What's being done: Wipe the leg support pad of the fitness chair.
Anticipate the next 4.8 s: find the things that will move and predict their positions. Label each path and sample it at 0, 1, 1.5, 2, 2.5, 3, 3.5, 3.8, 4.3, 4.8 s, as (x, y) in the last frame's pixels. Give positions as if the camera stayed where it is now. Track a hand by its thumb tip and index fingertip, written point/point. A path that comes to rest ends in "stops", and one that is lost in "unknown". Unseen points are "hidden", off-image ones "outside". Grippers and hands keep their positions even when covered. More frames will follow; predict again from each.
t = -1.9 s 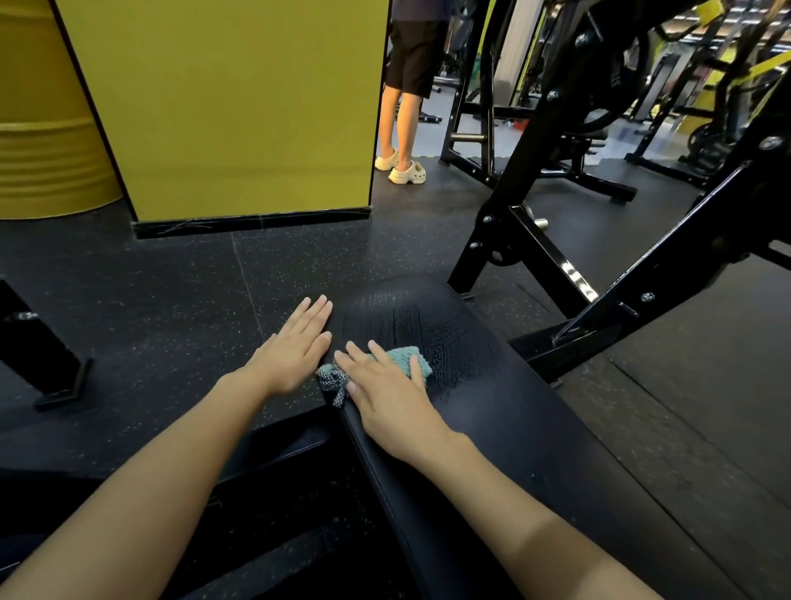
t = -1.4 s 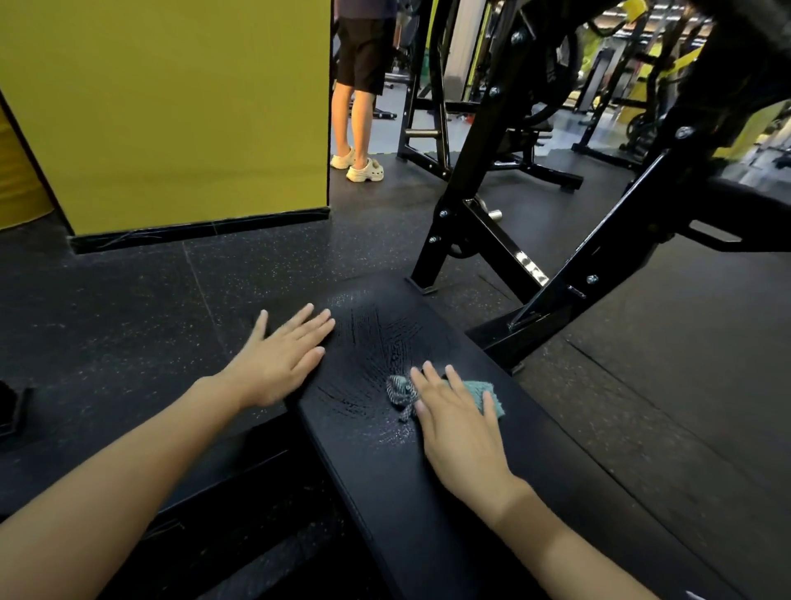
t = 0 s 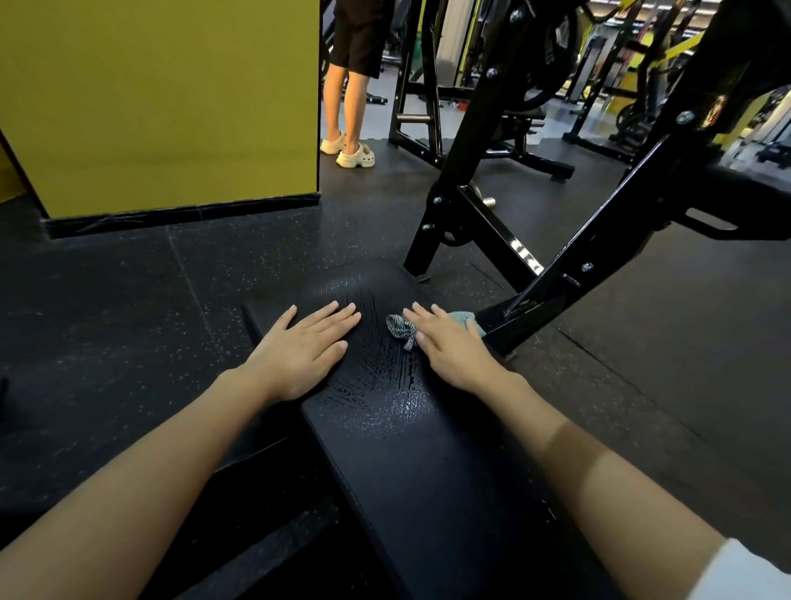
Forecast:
teal cleaning cloth with striped loop: (440, 327) (410, 357) (389, 408) (391, 458) (358, 418) (476, 492) (441, 390) (483, 456) (459, 349) (475, 438)
right hand: (421, 331)/(405, 307) (391, 368)/(367, 337) (368, 424)/(334, 390) (365, 482)/(329, 435) (336, 435)/(300, 400) (458, 539)/(410, 475) (419, 402)/(391, 367) (473, 485)/(423, 438) (435, 351)/(418, 325) (456, 459)/(413, 408)

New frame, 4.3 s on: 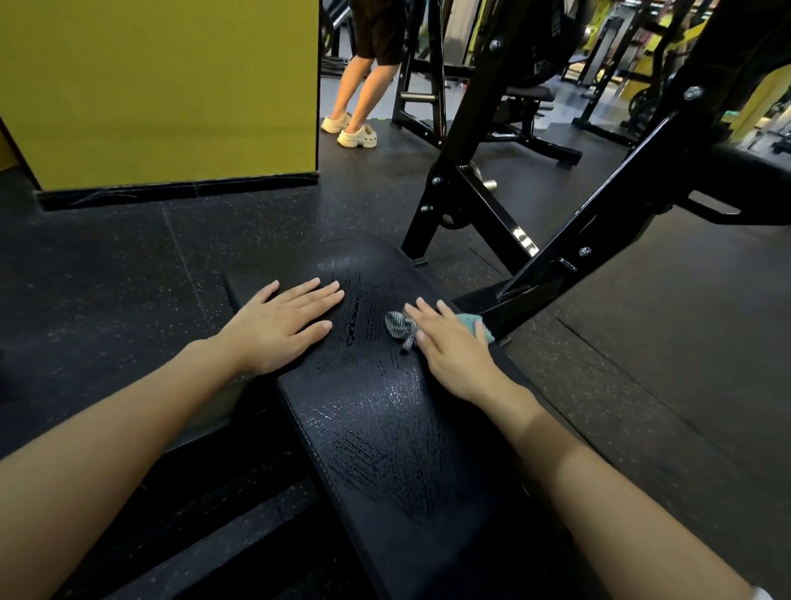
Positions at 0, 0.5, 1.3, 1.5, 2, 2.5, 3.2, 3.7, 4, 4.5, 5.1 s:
teal cleaning cloth with striped loop: (444, 328) (450, 414) (495, 397) (521, 464) (533, 400) (554, 502) (593, 515) (574, 454) (580, 495) (571, 453) (584, 475)
left hand: (326, 321)/(345, 286) (326, 321)/(344, 286) (330, 320)/(341, 288) (338, 329)/(346, 292) (446, 393)/(451, 340) (450, 398)/(455, 342) (443, 396)/(465, 351) (444, 390)/(465, 354) (434, 392)/(455, 358) stops
right hand: (419, 329)/(403, 302) (428, 434)/(391, 383) (468, 399)/(450, 355) (490, 480)/(459, 420) (504, 396)/(494, 356) (514, 493)/(491, 440) (549, 496)/(532, 437) (545, 440)/(538, 391) (535, 520)/(517, 468) (536, 463)/(528, 423) (537, 492)/(553, 415)

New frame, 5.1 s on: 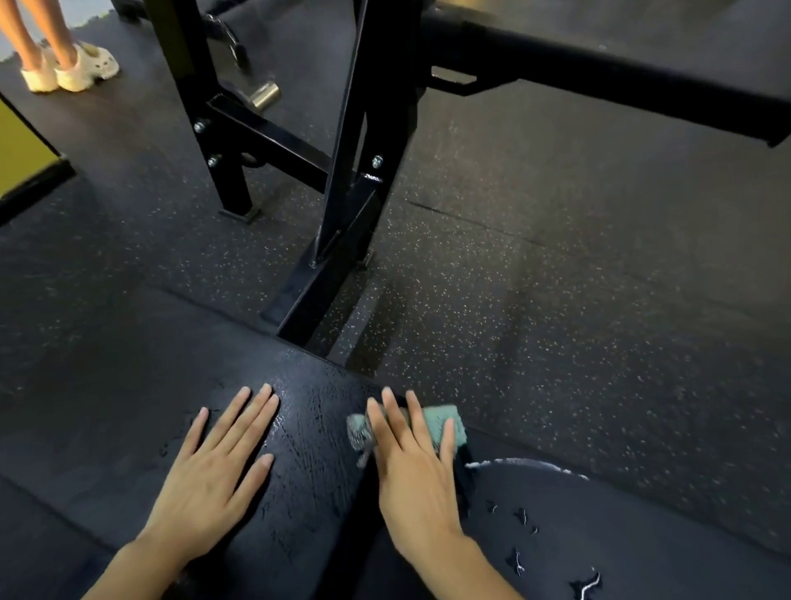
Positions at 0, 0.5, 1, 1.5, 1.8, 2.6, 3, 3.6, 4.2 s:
teal cleaning cloth with striped loop: (410, 429) (427, 468) (406, 423) (418, 478) (421, 510) (426, 432) (412, 466) (376, 522) (342, 479)
right hand: (383, 462)/(372, 397) (403, 486)/(391, 442) (378, 455)/(371, 395) (390, 501)/(387, 447) (388, 525)/(394, 466) (395, 436)/(408, 387) (382, 471)/(389, 421) (338, 533)/(355, 471) (302, 485)/(328, 432)

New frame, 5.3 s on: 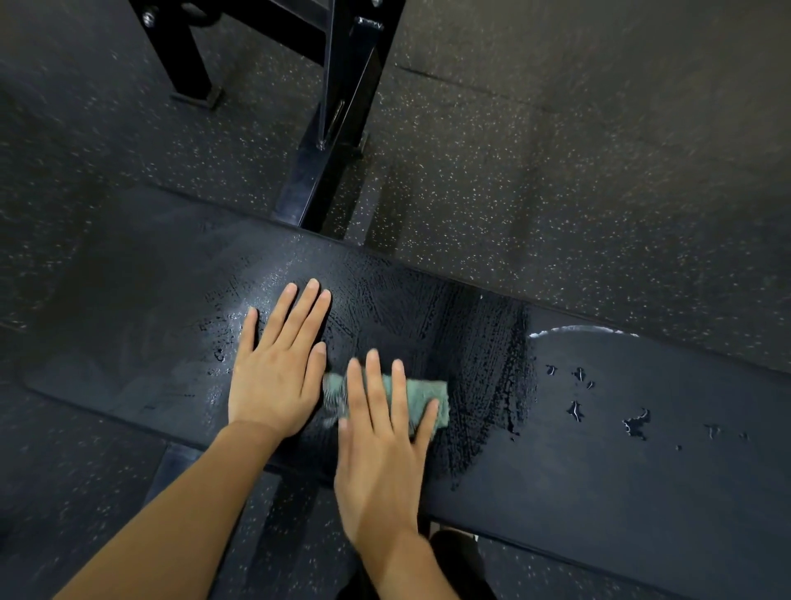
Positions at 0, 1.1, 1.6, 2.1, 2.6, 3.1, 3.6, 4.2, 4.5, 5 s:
teal cleaning cloth with striped loop: (389, 401) (477, 378) (469, 427) (517, 349) (529, 429) (528, 351) (528, 359) (498, 300) (568, 332) (492, 304)
left hand: (316, 341)/(321, 292) (313, 341)/(318, 292) (315, 342)/(319, 295) (317, 341)/(319, 293) (350, 341)/(337, 290) (433, 355)/(432, 306) (434, 356)/(433, 305) (432, 356)/(430, 306) (433, 355)/(432, 304) (431, 356)/(426, 308)
right hand: (347, 417)/(357, 362) (446, 393)/(446, 339) (433, 441)/(439, 384) (489, 353)/(485, 303) (489, 438)/(499, 386) (494, 354)/(502, 306) (497, 369)/(500, 318) (466, 303)/(471, 260) (542, 334)/(544, 290) (463, 304)/(471, 261)

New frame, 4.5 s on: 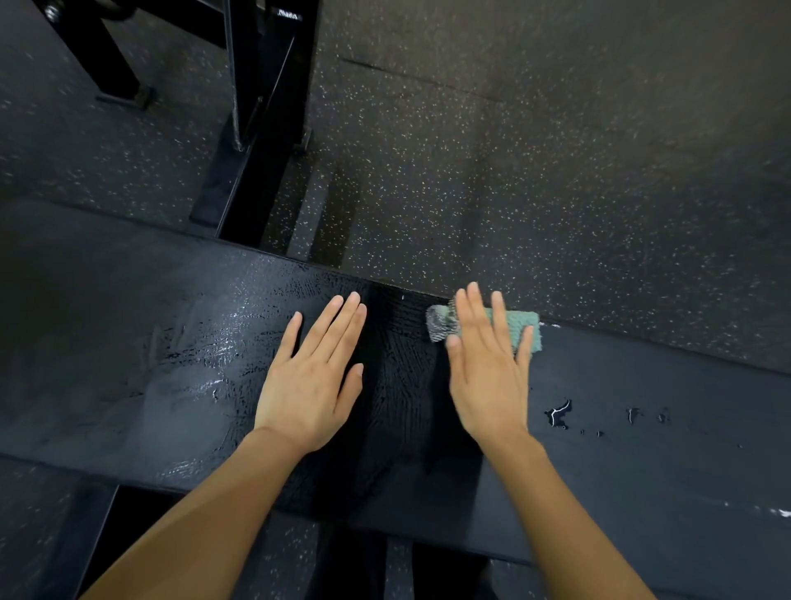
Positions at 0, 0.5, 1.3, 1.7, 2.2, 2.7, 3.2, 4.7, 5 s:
teal cleaning cloth with striped loop: (487, 328) (412, 304) (428, 309) (545, 328) (464, 314) (577, 353) (447, 372) (431, 423) (402, 492)
right hand: (460, 332)/(465, 286) (381, 306)/(388, 261) (397, 310)/(404, 264) (524, 334)/(523, 292) (431, 311)/(448, 267) (552, 344)/(569, 309) (419, 382)/(425, 335) (394, 440)/(404, 384) (360, 525)/(370, 456)

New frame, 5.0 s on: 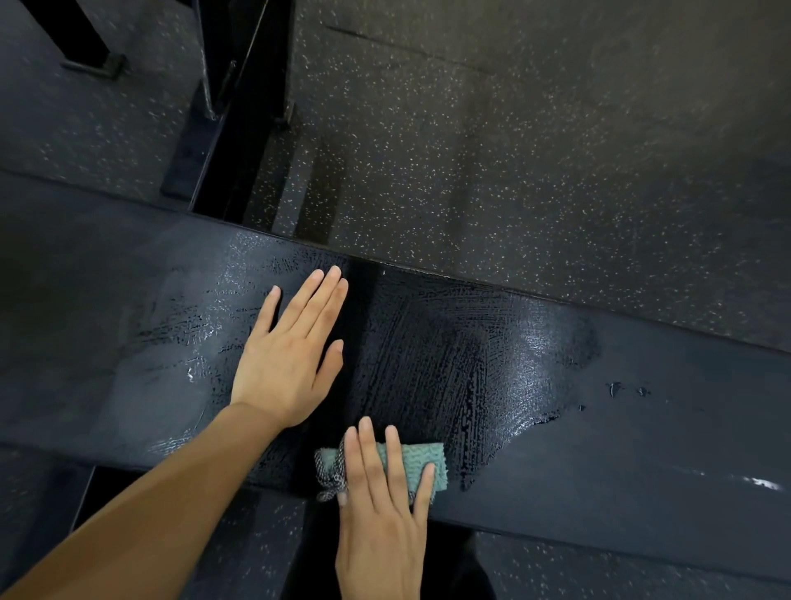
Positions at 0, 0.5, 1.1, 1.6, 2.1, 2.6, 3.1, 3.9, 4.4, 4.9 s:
teal cleaning cloth with striped loop: (384, 468) (379, 434) (432, 468) (444, 457) (536, 441) (456, 383) (598, 399) (557, 338) (547, 408) (603, 363)
left hand: (335, 337)/(335, 282) (335, 338)/(336, 281) (333, 337)/(335, 282) (335, 336)/(335, 281) (336, 336)/(336, 280) (349, 341)/(336, 283) (390, 347)/(376, 287) (417, 349)/(411, 291) (433, 360)/(438, 302) (434, 367)/(460, 315)
right hand: (342, 501)/(352, 433) (335, 457)/(349, 395) (393, 492)/(403, 426) (406, 448)/(420, 402) (504, 451)/(515, 396) (426, 399)/(428, 348) (567, 397)/(584, 355) (533, 341)/(537, 294) (521, 425)/(518, 373) (577, 367)/(585, 322)

